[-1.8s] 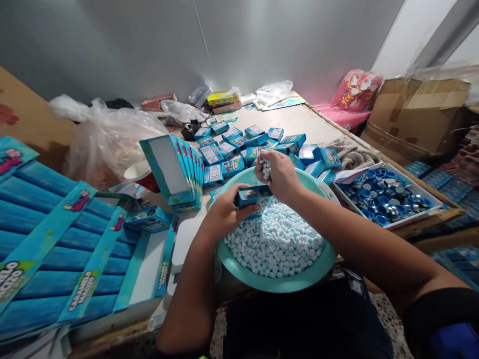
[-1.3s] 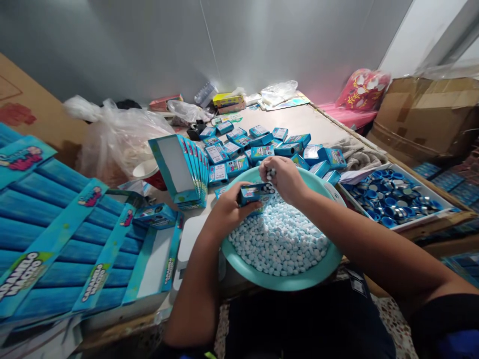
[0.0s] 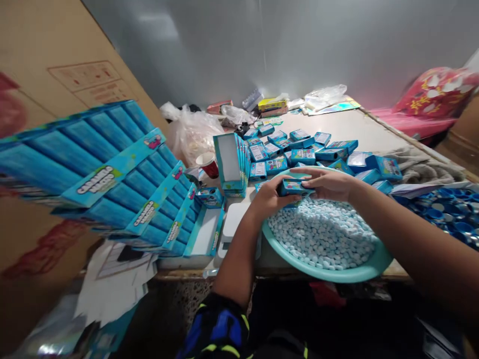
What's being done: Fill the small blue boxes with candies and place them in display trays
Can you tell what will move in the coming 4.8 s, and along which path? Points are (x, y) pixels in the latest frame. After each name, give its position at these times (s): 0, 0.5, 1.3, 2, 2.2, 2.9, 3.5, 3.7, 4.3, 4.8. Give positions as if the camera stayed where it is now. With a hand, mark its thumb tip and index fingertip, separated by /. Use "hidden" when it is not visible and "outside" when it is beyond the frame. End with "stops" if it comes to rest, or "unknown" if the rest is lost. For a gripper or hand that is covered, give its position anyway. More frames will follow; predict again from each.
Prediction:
small blue candy box: (295, 186) (269, 175) (236, 206) stops
small blue candy box: (258, 170) (258, 170) (258, 170) hidden hidden (291, 191) (302, 182) (300, 189) (300, 191) (304, 194)
handful of pale blue candies: hidden hidden hidden hidden hidden hidden hidden hidden (327, 182) (318, 172)
left hand: (302, 200)/(296, 182) (277, 175)/(265, 164) (221, 169)/(220, 170) (278, 168)/(271, 162) (275, 158)/(271, 153) (303, 195)/(286, 178) (300, 192)/(297, 175) (299, 200)/(297, 182) (298, 199)/(303, 179) (303, 203)/(309, 181)
right hand: (298, 185)/(288, 174) (291, 184)/(295, 192) (299, 226)/(300, 215) (296, 229)/(295, 217) (297, 223)/(298, 216) (305, 177)/(307, 183) (315, 260)/(301, 221) (315, 253)/(303, 230) (310, 186)/(317, 187) (316, 158)/(321, 162)

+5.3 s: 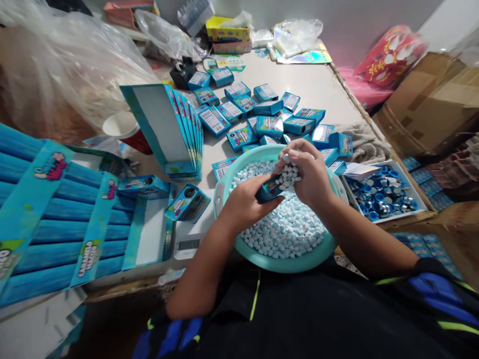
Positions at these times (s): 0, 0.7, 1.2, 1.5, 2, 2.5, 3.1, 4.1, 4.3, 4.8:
small blue candy box: (271, 188) (272, 185) (269, 187) (265, 186) (261, 183) (260, 185) (264, 181) (254, 180) (254, 176) (255, 177)
left hand: (283, 200)/(281, 175) (280, 197)/(277, 174) (275, 197)/(270, 176) (272, 195)/(269, 176) (269, 192)/(267, 171) (270, 193)/(268, 171) (270, 192)/(267, 170) (252, 184)/(253, 154) (255, 185)/(259, 155) (259, 184)/(259, 166)
right hand: (289, 154)/(291, 155) (292, 156)/(286, 177) (284, 166)/(264, 152) (279, 171)/(261, 147) (276, 170)/(268, 168) (269, 173)/(267, 172) (274, 169)/(274, 180) (268, 255)/(263, 221) (270, 255)/(266, 226) (276, 234)/(266, 222)

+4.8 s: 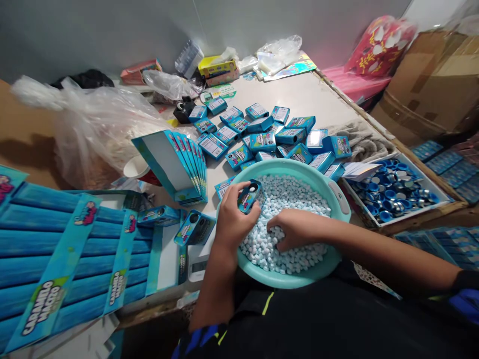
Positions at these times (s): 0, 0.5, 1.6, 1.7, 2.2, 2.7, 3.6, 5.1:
small blue candy box: (250, 196) (262, 204) (258, 204) (258, 205) (259, 205) (262, 202) (263, 203) (275, 201)
left hand: (255, 203)/(253, 185) (268, 214)/(269, 192) (267, 210)/(263, 193) (267, 210)/(263, 193) (267, 210)/(258, 201) (268, 211)/(255, 192) (270, 212)/(260, 198) (276, 213)/(268, 197)
right hand: (280, 249)/(270, 238) (272, 193)/(275, 188) (268, 186)/(266, 180) (267, 189)/(264, 185) (265, 191)/(265, 199) (263, 200)/(261, 198) (274, 191)/(268, 188) (283, 212)/(280, 213)

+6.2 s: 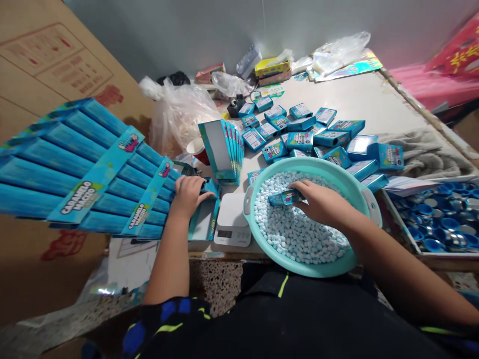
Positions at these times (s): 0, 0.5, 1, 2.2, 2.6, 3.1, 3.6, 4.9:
small blue candy box: (285, 198) (285, 198) (286, 198) (277, 181) (217, 200) (230, 204) (230, 204) (283, 190)
left hand: (211, 190)/(206, 184) (213, 194)/(210, 185) (213, 184)/(208, 187) (218, 203)/(217, 205) (205, 218)/(204, 210) (206, 221)/(211, 219) (195, 227)/(202, 223) (289, 201)/(281, 185)
right hand: (295, 203)/(289, 192) (295, 202)/(290, 192) (295, 202)/(289, 192) (279, 191)/(280, 176) (222, 208)/(225, 200) (269, 211)/(265, 197) (295, 227)/(295, 224) (300, 187)/(299, 193)

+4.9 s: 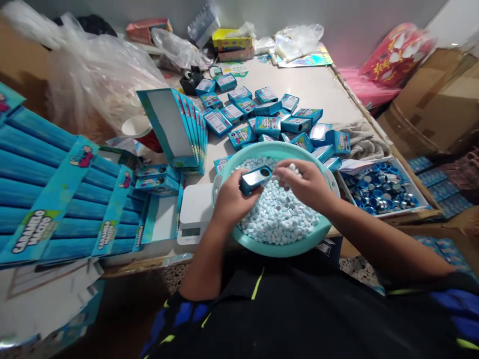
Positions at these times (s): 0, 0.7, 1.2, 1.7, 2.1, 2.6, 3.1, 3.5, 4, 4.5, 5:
small blue candy box: (256, 178) (262, 187) (260, 181) (257, 178) (254, 179) (255, 177) (263, 176) (259, 184) (261, 181) (256, 175) (231, 178)
handful of pale blue candies: (289, 174) (280, 167) (280, 165) (279, 166) (272, 167) hidden hidden hidden hidden hidden hidden
left hand: (263, 189)/(254, 173) (268, 197)/(264, 180) (270, 191)/(264, 173) (269, 188)/(262, 171) (265, 188)/(257, 168) (265, 187)/(256, 169) (264, 188)/(257, 170) (264, 191)/(256, 172) (265, 191)/(257, 171) (261, 186)/(252, 164) (229, 187)/(214, 168)
right hand: (275, 172)/(274, 179) (280, 148)/(278, 155) (282, 144)/(281, 151) (281, 147)/(276, 152) (276, 150)/(271, 156) (268, 163)/(267, 169) (288, 148)/(268, 159) (296, 144)/(272, 155) (288, 150)/(268, 158) (287, 153)/(264, 160) (269, 164)/(260, 166)

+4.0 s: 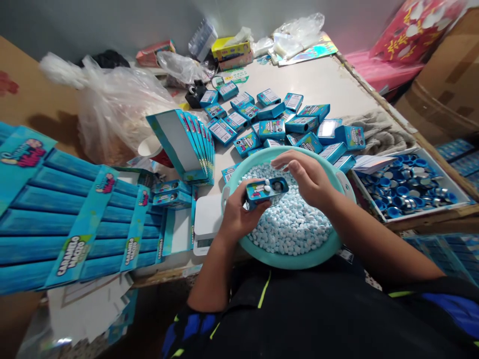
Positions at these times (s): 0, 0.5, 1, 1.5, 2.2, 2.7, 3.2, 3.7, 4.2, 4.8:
small blue candy box: (267, 190) (261, 186) (235, 194) (201, 211) (199, 215) (200, 212) (222, 202) (203, 206) (199, 208) (197, 214)
left hand: (271, 202)/(262, 181) (267, 196)/(256, 175) (234, 202)/(218, 183) (201, 219)/(193, 199) (123, 268)/(105, 251) (209, 216)/(176, 196) (216, 214)/(228, 192) (207, 210)/(197, 194) (191, 220)/(187, 199) (166, 236)/(150, 215)
right hand: (290, 162)/(271, 170) (288, 165)/(267, 172) (273, 174)/(264, 176) (278, 213)/(271, 204) (282, 209)/(281, 213) (282, 215)/(278, 210) stops

